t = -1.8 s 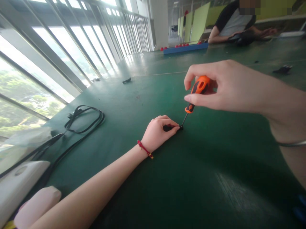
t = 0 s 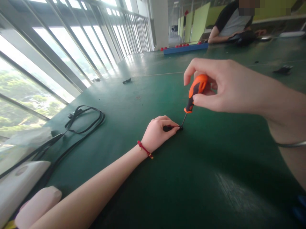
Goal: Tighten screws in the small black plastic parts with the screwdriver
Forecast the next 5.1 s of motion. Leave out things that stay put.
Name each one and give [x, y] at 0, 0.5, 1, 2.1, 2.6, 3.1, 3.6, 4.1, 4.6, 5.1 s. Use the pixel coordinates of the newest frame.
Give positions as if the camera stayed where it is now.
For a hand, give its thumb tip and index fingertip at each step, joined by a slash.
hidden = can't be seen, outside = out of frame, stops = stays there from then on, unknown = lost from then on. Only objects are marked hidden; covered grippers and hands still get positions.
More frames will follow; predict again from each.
orange and black screwdriver: [192, 99] [196, 101] [197, 101] [183, 122] stops
small black plastic part: [175, 127] [175, 128] [175, 128] [173, 131] [173, 129] [167, 126] [165, 146] [177, 134] [180, 133] [178, 131]
slim black plastic part: hidden hidden hidden [188, 131] [187, 132] [180, 133] [180, 133] [186, 133] [189, 123] [188, 124]
left hand: [179, 127]/[180, 128] [178, 127]/[180, 128] [177, 131]/[179, 129] [179, 132]/[180, 132] [181, 132]/[180, 131] [171, 127]/[169, 126] [167, 147]/[168, 146] [178, 135]/[180, 134] [176, 131]/[177, 130] [174, 129]/[176, 132]
right hand: [187, 98]/[190, 94] [188, 96]/[190, 93] [187, 95]/[190, 95] [185, 134]/[182, 128] [184, 134]/[182, 131] [183, 135]/[181, 129] [185, 135]/[182, 130] [183, 136]/[181, 132] [188, 126]/[187, 123] [187, 126]/[187, 124]

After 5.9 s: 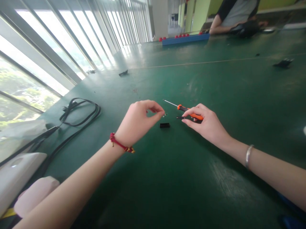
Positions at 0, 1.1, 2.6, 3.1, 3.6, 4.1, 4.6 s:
small black plastic part: [165, 125] [166, 126] [165, 128] [117, 135] [87, 145] stops
left hand: [161, 114]/[162, 116] [163, 125]/[164, 126] [166, 130]/[167, 129] [120, 143]/[119, 140] [84, 151]/[84, 150] [80, 146]/[79, 147] [81, 149]/[80, 147]

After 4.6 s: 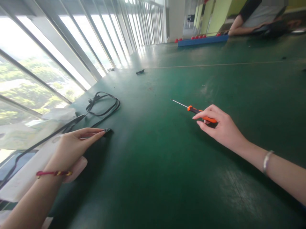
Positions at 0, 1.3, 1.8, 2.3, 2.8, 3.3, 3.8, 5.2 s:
orange and black screwdriver: [197, 111] [198, 111] [214, 105] [235, 76] [218, 89] [217, 90] [220, 91] [221, 92]
small black plastic part: [108, 131] [108, 131] [117, 126] [189, 121] stops
left hand: [105, 135]/[102, 134] [107, 134]/[104, 133] [120, 130]/[118, 129] [191, 124]/[194, 122] stops
right hand: [198, 123]/[194, 121] [200, 122]/[194, 118] [210, 109]/[207, 106] [229, 57]/[231, 72] [210, 76]/[218, 85] [213, 75]/[219, 88] [218, 79]/[216, 81] [214, 89]/[217, 83]

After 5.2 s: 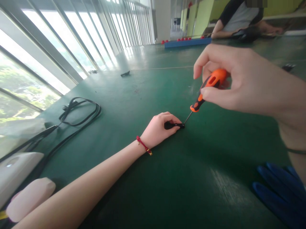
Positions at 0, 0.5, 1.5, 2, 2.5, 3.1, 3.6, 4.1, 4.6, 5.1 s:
orange and black screwdriver: [203, 95] [205, 98] [202, 96] [200, 96] [198, 101] [196, 100] [194, 102] [195, 101] [194, 102] [188, 98]
left hand: [178, 127]/[182, 126] [178, 127]/[182, 126] [178, 127]/[182, 126] [178, 127]/[182, 126] [177, 128]/[179, 127] [177, 129]/[179, 128] [178, 129]/[180, 128] [176, 129]/[178, 129] [178, 129]/[178, 129] [178, 129]/[175, 130]
right hand: [196, 92]/[198, 87] [196, 86]/[203, 91] [195, 84]/[199, 91] [195, 93]/[197, 87] [190, 89]/[194, 101] [188, 90]/[193, 101] [186, 92]/[194, 100] [190, 91]/[194, 98] [188, 94]/[193, 99] [185, 96]/[186, 89]

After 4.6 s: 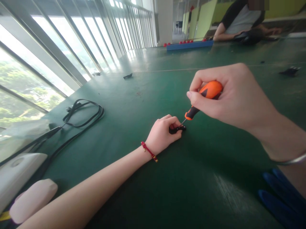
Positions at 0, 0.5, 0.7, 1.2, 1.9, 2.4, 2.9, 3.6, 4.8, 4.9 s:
orange and black screwdriver: [197, 106] [191, 102] [193, 104] [195, 105] [193, 105] [192, 102] [204, 103] [208, 98] [206, 101] [206, 101]
right hand: [191, 98]/[196, 103] [188, 100]/[189, 93] [185, 101]/[190, 98] [187, 100]/[193, 99] [188, 103]/[193, 96] [187, 106]/[190, 93] [194, 95]/[203, 102] [203, 91]/[208, 99] [197, 90]/[207, 99] [197, 89]/[207, 98]

